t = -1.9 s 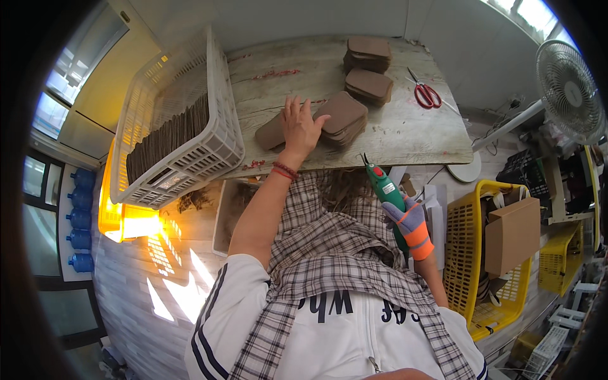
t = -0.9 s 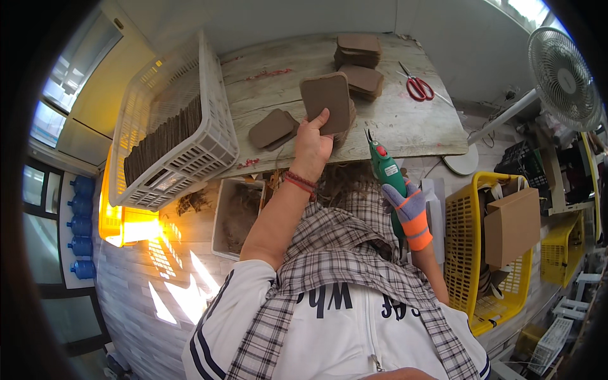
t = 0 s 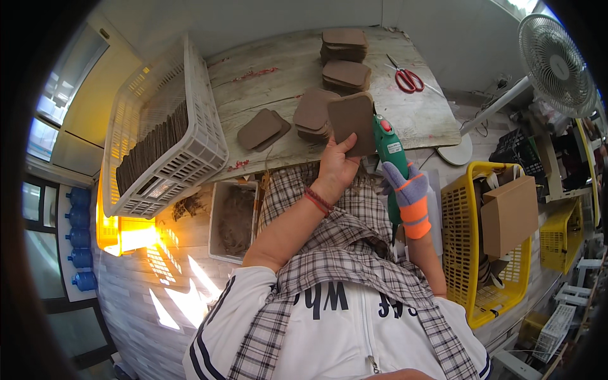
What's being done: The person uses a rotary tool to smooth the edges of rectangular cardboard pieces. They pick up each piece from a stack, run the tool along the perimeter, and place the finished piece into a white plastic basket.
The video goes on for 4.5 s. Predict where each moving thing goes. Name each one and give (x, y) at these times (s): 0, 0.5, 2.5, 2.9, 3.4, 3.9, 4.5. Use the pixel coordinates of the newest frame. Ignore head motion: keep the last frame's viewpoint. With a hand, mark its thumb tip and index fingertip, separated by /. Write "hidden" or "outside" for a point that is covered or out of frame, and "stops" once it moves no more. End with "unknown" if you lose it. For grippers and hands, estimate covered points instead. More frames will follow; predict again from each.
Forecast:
green electric trimming tool: (390, 148) (395, 165) (363, 188) (353, 183) (371, 179) (374, 178) (379, 158)
brown rounded cardboard piece: (352, 123) (341, 135) (317, 175) (321, 188) (264, 121) (257, 125) (257, 125)
brown rounded cardboard piece: (314, 108) (314, 108) (314, 108) (314, 108) (314, 108) (321, 100) (322, 96)
left hand: (355, 134)/(349, 119) (334, 144)/(335, 127) (316, 167)/(317, 155) (318, 175)/(329, 141) (262, 119)/(248, 109) (318, 112)/(303, 102) (326, 111)/(320, 100)
right hand: (384, 166)/(387, 164) (393, 182)/(396, 178) (366, 205)/(371, 198) (358, 200)/(361, 192) (370, 193)/(372, 191) (373, 193)/(375, 191) (373, 176)/(378, 168)

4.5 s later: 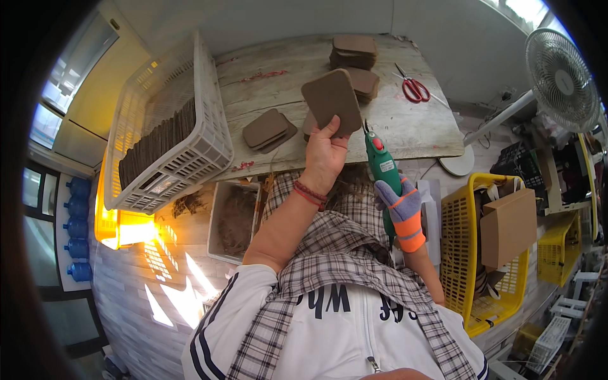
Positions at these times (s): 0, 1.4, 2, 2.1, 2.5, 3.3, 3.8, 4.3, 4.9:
green electric trimming tool: (384, 166) (387, 181) (381, 181) (380, 183) (375, 194) (362, 189) (374, 183) (376, 186) (379, 186)
brown rounded cardboard piece: (333, 103) (335, 149) (332, 170) (328, 173) (317, 167) (324, 187) (277, 130) (263, 129) (263, 129)
left hand: (334, 117)/(329, 106) (324, 156)/(329, 139) (321, 173)/(329, 158) (317, 174)/(326, 160) (310, 159)/(312, 149) (324, 176)/(330, 169) (267, 126)/(266, 120) (291, 121)/(277, 110) (325, 121)/(311, 109)
right hand: (377, 184)/(382, 176) (386, 199)/(391, 190) (381, 200)/(385, 192) (380, 202)/(384, 195) (378, 211)/(381, 203) (364, 206)/(367, 197) (373, 199)/(376, 195) (375, 202)/(380, 199) (377, 201)/(381, 197)

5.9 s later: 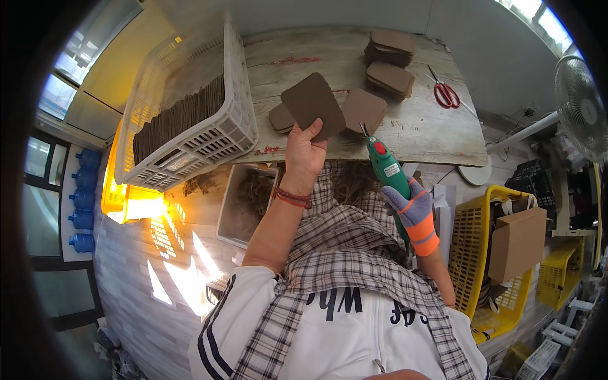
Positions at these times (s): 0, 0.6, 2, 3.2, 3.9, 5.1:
green electric trimming tool: (389, 169) (393, 168) (409, 179) (414, 171) (418, 164) (420, 185)
brown rounded cardboard piece: (313, 106) (345, 122) (289, 105) (295, 110) stops
brown rounded cardboard piece: (364, 110) (364, 110) (364, 110) (375, 94) (385, 113) (373, 144)
left hand: (317, 118)/(311, 106) (348, 135)/(343, 122) (281, 108)/(279, 100) (368, 108)/(362, 98) (383, 126)/(377, 115) (359, 148)/(363, 135)
right hand: (384, 189)/(391, 183) (388, 187)/(393, 181) (403, 196)/(408, 190) (407, 187)/(412, 182) (410, 180)/(413, 175) (416, 203)/(420, 196)

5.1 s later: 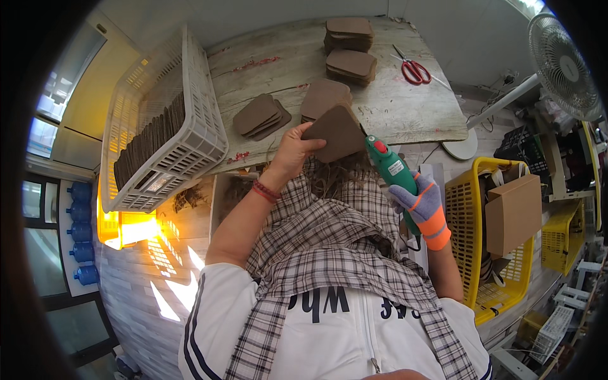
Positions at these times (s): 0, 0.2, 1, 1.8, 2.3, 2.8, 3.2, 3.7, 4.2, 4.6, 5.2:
green electric trimming tool: (392, 168) (388, 168) (377, 181) (358, 174) (380, 174) (383, 169) (384, 151) (385, 147) (399, 135) (402, 154) (390, 161)
brown rounded cardboard piece: (335, 134) (335, 145) (315, 154) (324, 180) (252, 113) stops
brown rounded cardboard piece: (325, 97) (325, 97) (325, 97) (325, 97) (325, 97) (328, 89) (328, 85) (339, 92) (360, 114) (344, 115) (342, 146)
left hand: (325, 141)/(328, 126) (327, 151)/(331, 137) (309, 143)/(308, 135) (320, 162)/(325, 150) (283, 105)/(263, 92) (326, 103)/(312, 96) (326, 95)/(321, 87) (337, 103)/(333, 92) (358, 124)/(355, 110) (334, 123)/(332, 110) (331, 147)/(335, 134)
right hand: (390, 188)/(395, 180) (386, 188)/(392, 179) (380, 200)/(383, 193) (363, 193)/(366, 185) (379, 190)/(383, 189) (381, 186)/(384, 183) (379, 169)/(383, 164) (379, 166)/(384, 160) (393, 154)/(396, 152) (400, 173)/(403, 170) (389, 180)/(392, 176)

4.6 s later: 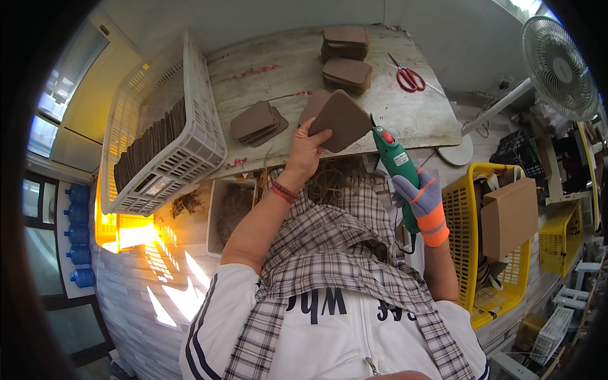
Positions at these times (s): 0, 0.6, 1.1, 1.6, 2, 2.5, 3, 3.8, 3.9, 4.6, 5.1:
green electric trimming tool: (396, 160) (385, 166) (376, 180) (365, 184) (355, 178) (371, 179) (375, 177) (378, 152) (379, 150) (394, 153) (381, 165)
brown rounded cardboard piece: (340, 122) (338, 152) (316, 152) (319, 171) (320, 184) (251, 120) stops
brown rounded cardboard piece: (316, 106) (316, 106) (316, 106) (316, 106) (316, 106) (316, 106) (325, 105) (330, 98) (331, 100) (339, 121) (329, 145)
left hand: (330, 130)/(329, 117) (328, 154)/(331, 140) (311, 141)/(312, 132) (323, 162)/(325, 153) (318, 164)/(323, 149) (289, 114)/(270, 100) (322, 114)/(306, 108) (328, 109)/(327, 98) (329, 110)/(328, 99) (330, 129)/(328, 115) (322, 145)/(325, 134)
right hand: (394, 178)/(397, 175) (384, 185)/(387, 181) (377, 199)/(382, 194) (367, 203)/(372, 195) (357, 196)/(361, 188) (371, 194)/(374, 193) (373, 192)/(376, 191) (371, 170)/(377, 163) (371, 168)/(377, 162) (391, 172)/(394, 170) (378, 184)/(384, 177)

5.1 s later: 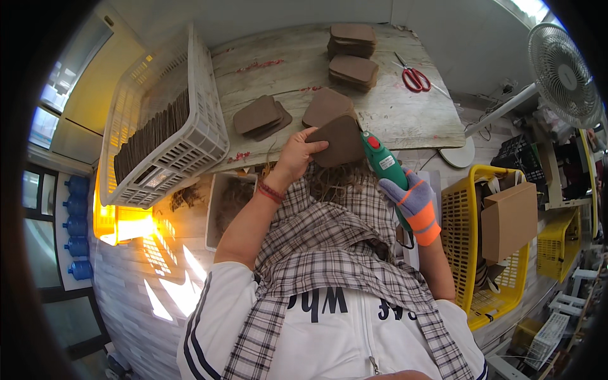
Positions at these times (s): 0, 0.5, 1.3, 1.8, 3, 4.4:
green electric trimming tool: (385, 163) (379, 175) (358, 182) (368, 177) (381, 156) (388, 168)
brown rounded cardboard piece: (335, 142) (317, 152) (318, 178) (258, 113) stops
brown rounded cardboard piece: (328, 106) (328, 106) (328, 106) (328, 106) (321, 88) (332, 133)
left hand: (326, 141)/(329, 131) (309, 143)/(308, 134) (319, 166)/(321, 159) (248, 111)/(243, 101) (319, 100)/(316, 91) (321, 136)/(326, 121)
right hand: (381, 182)/(387, 176) (380, 194)/(384, 189) (361, 200)/(365, 194) (369, 193)/(371, 190) (376, 174)/(381, 169) (388, 188)/(390, 180)

